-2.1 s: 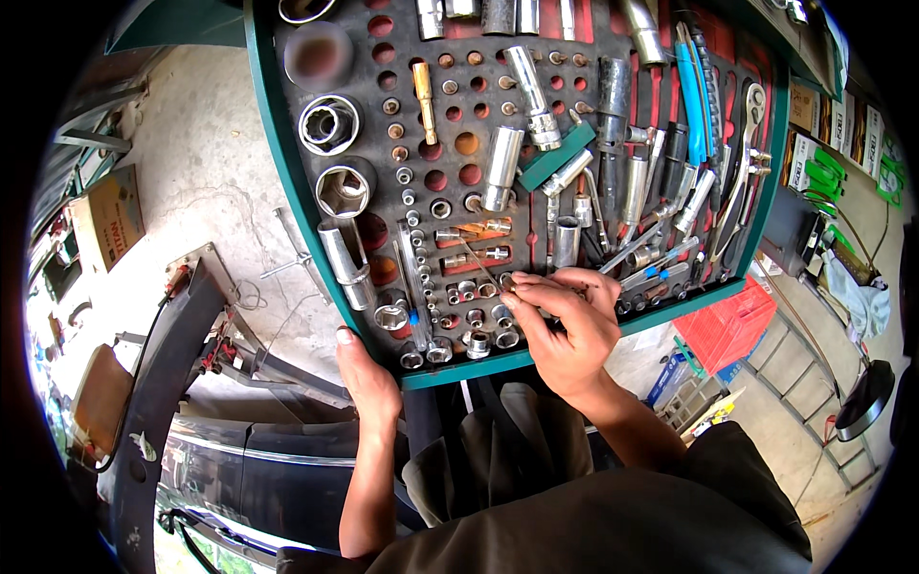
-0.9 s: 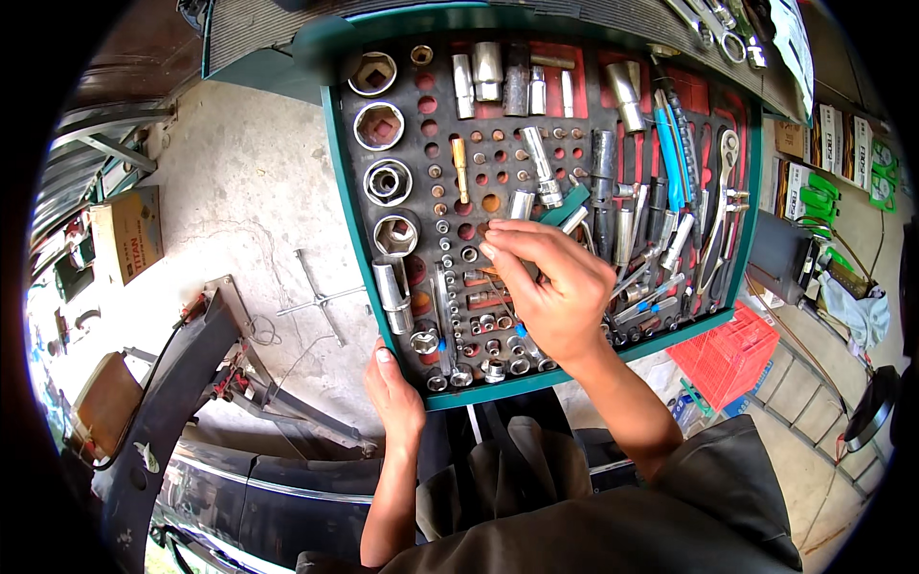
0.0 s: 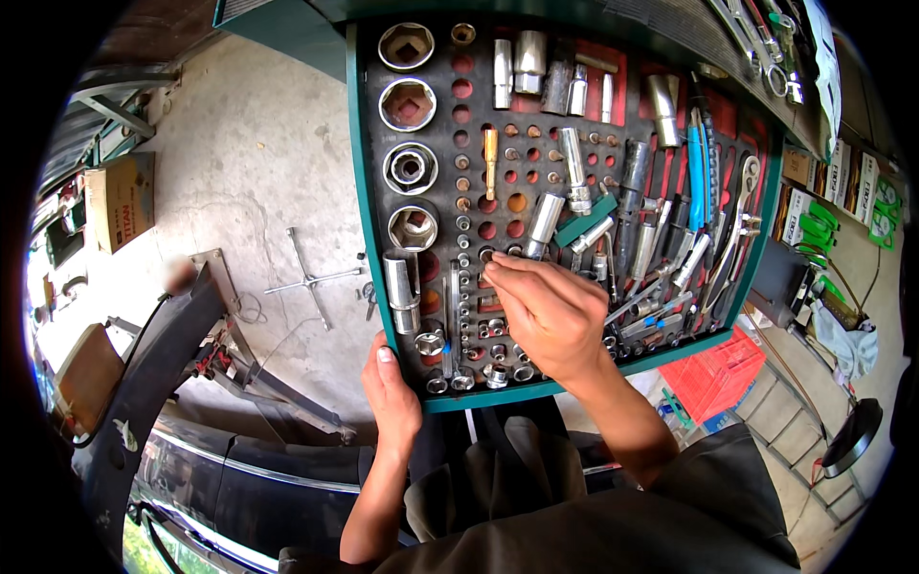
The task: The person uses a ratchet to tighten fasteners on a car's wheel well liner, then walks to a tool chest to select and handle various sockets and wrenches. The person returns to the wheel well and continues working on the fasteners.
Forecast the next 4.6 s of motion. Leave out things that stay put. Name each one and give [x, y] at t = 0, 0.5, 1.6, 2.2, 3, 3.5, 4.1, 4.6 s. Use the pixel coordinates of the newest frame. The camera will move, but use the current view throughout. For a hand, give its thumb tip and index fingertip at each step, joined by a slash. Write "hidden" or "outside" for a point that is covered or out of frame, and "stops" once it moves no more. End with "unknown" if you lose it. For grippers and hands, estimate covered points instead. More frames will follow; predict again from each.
short chrome socket: [487, 257] [487, 259] outside outside outside [511, 567] [475, 468] [439, 260]
small rusty fastener: hidden hidden [599, 569] outside hidden hidden hidden [602, 434]
left hand: [379, 346]/[404, 337] [380, 348]/[406, 339] outside outside [529, 567]/[528, 554] [526, 549]/[527, 535] [486, 451]/[486, 435] [440, 238]/[430, 205]
right hand: [500, 277]/[497, 267] [499, 272]/[499, 266] [619, 572]/[642, 537] outside outside/[544, 566] [529, 552]/[550, 536] [580, 482]/[592, 479] [608, 438]/[615, 433]

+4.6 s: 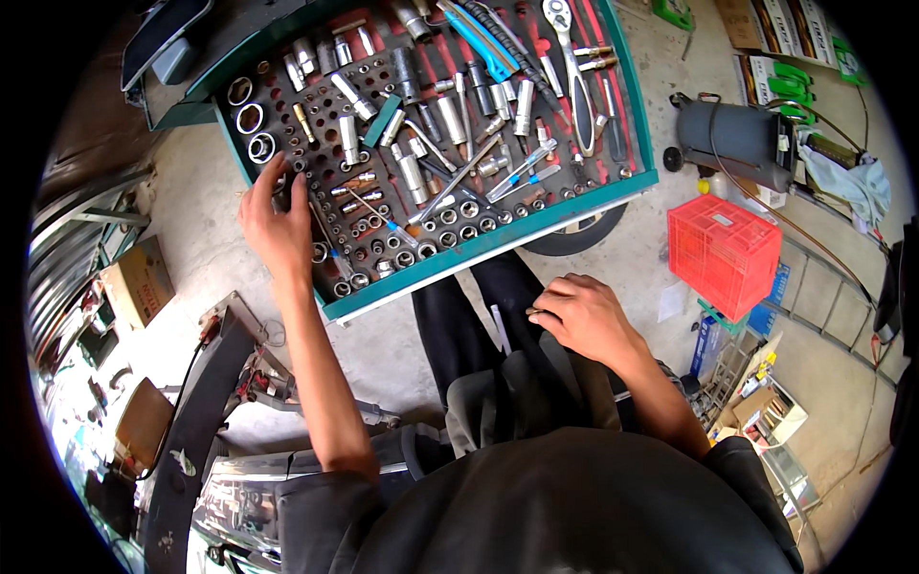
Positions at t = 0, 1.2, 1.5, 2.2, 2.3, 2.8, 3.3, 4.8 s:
short chrome socket: [283, 184] [300, 166] stops
deep chrome socket: hidden [391, 148] [447, 248] [497, 509] [490, 525] [462, 471] [444, 420] [357, 235]
small rusty fastener: [531, 311] [472, 163] [489, 257] hidden hidden hidden hidden hidden
left hand: [299, 177]/[283, 160] [401, 148]/[393, 140] [433, 267]/[421, 232] [510, 501]/[458, 475] [504, 515]/[450, 484] [482, 470]/[432, 447] [444, 410]/[410, 417] [370, 256]/[357, 229]
right hand: [538, 314]/[546, 308] [488, 158]/[482, 185] [530, 249]/[535, 241] [586, 485]/[573, 464] [574, 514]/[571, 474] [523, 444]/[525, 451] [483, 393]/[506, 414] [383, 221]/[413, 234]

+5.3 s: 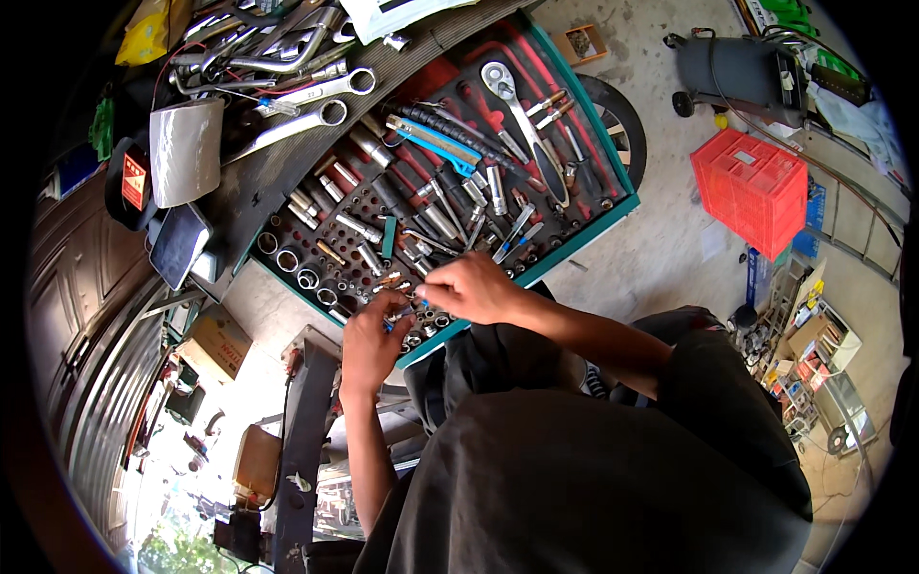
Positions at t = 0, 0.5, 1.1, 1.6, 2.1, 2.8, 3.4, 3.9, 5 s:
small rusty fastener: [412, 293] [437, 255] [428, 251] [443, 301] [459, 298] [484, 293] hidden hidden hidden
left hand: [408, 318]/[399, 302] [389, 303]/[386, 288] [395, 305]/[391, 292] [355, 293]/[354, 285] [343, 288]/[341, 281] [375, 316]/[373, 308] [300, 292]/[291, 285] [299, 288]/[319, 271] [305, 291]/[324, 291]
right hand: [422, 290]/[442, 296] [443, 255]/[462, 261] [437, 250]/[453, 248] [452, 303]/[458, 299] [458, 309]/[466, 307] [491, 300]/[494, 295] [615, 221]/[601, 218] [579, 227]/[584, 223] [576, 226]/[581, 221]

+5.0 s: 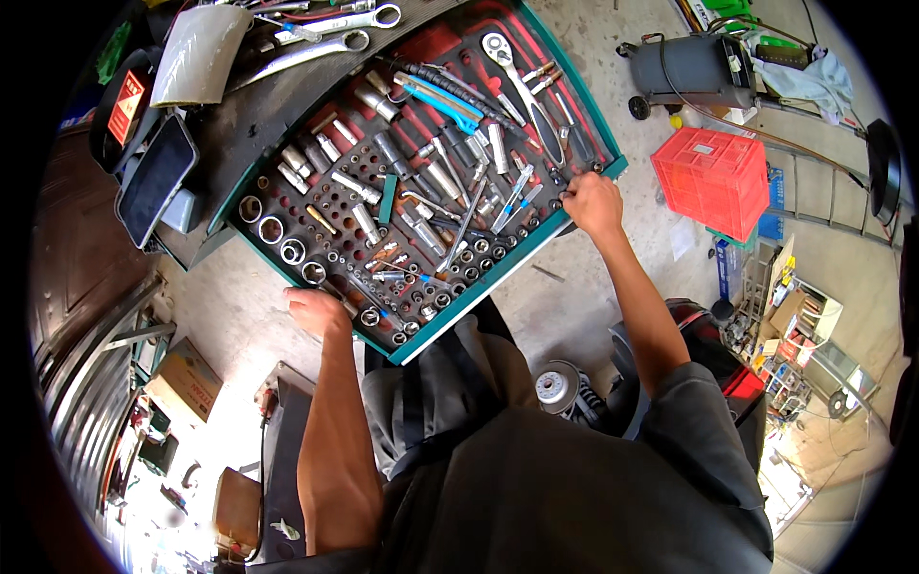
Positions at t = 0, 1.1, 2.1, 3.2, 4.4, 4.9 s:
small silver socket: hidden hidden hidden hidden [516, 270] [517, 412]
left hand: [283, 287]/[302, 292] [287, 289]/[312, 295] [281, 288]/[301, 295] [277, 287]/[295, 290] [278, 292]/[277, 287] [522, 421]/[479, 395]
right hand: [568, 195]/[572, 191] [565, 206]/[576, 196] [562, 199]/[568, 197] [554, 194]/[563, 184] [537, 260]/[512, 256] [565, 403]/[549, 395]

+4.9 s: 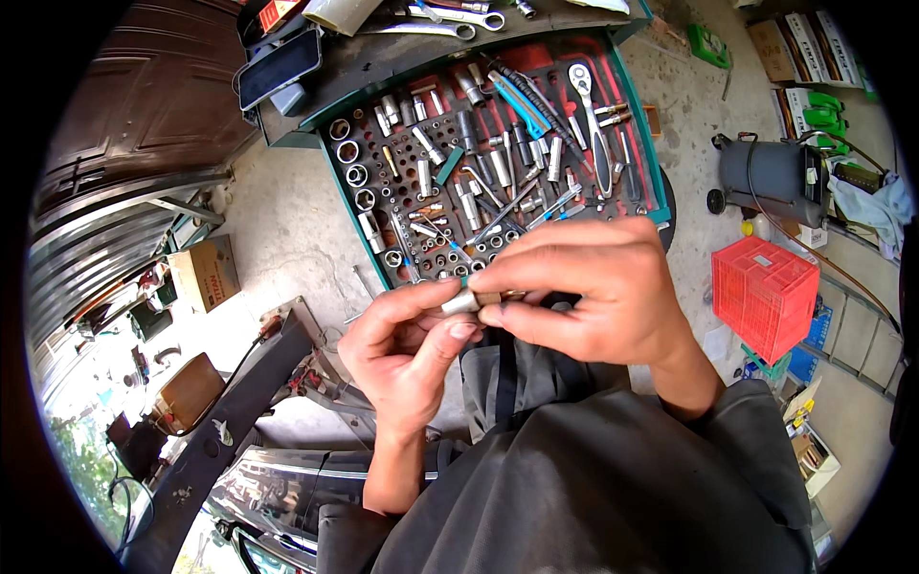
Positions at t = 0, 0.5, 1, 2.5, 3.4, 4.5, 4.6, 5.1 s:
small rusty fastener: [487, 298] [484, 379] [523, 409] hidden hidden hidden hidden hidden
small silver socket: [459, 303] [456, 374] [489, 406] [626, 453] [582, 383] [588, 227] [592, 224] [605, 209]
left hand: [463, 328]/[438, 284] [463, 382]/[446, 342] [479, 416]/[463, 382] [614, 462]/[609, 440] [585, 399]/[585, 372] [589, 94]/[589, 88] [588, 94]/[588, 87] [595, 158]/[588, 162]
right hand: [502, 306]/[488, 283] [523, 378]/[530, 368] [541, 411]/[550, 401] [657, 442]/[672, 426] [614, 389]/[615, 378] [603, 224]/[589, 225] [604, 222]/[591, 222] [616, 208]/[610, 208]

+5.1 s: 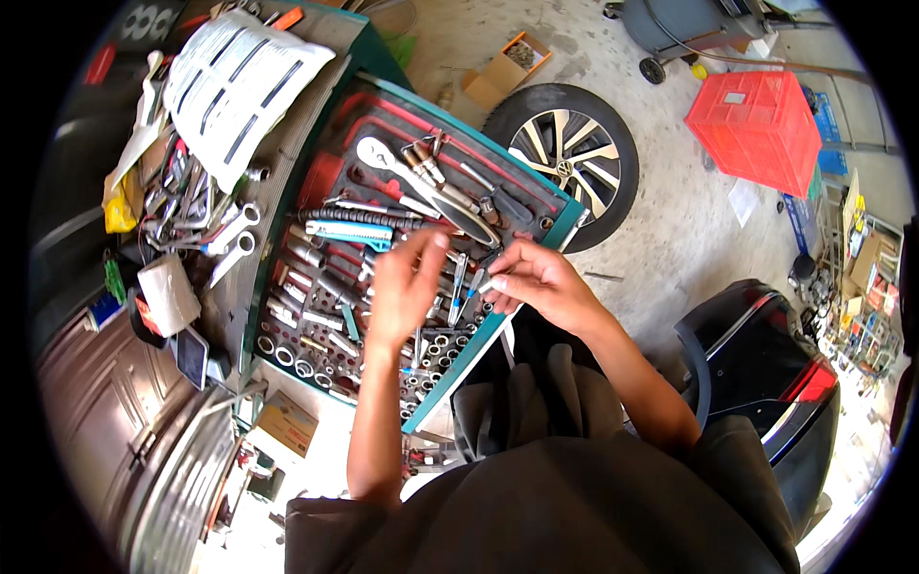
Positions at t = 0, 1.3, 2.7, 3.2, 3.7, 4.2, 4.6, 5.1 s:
small rusty fastener: hidden hidden hidden [440, 370] [421, 405] hidden hidden hidden
small silver socket: [488, 286] [438, 398] [426, 389] [416, 385] [398, 384] [404, 392] [408, 397] [414, 402]
left hand: [442, 240]/[446, 237] [429, 395]/[441, 389] [422, 359]/[439, 365] [401, 370]/[418, 365] [402, 384]/[404, 378] [419, 441]/[427, 432] [445, 452]/[454, 445] [416, 400]/[416, 394]
right hand: [498, 278]/[496, 276] [450, 406]/[459, 392] [437, 391]/[448, 374] [442, 375]/[449, 363] [429, 403]/[428, 394] [450, 457]/[458, 442] [472, 456]/[479, 448] [430, 392]/[438, 383]

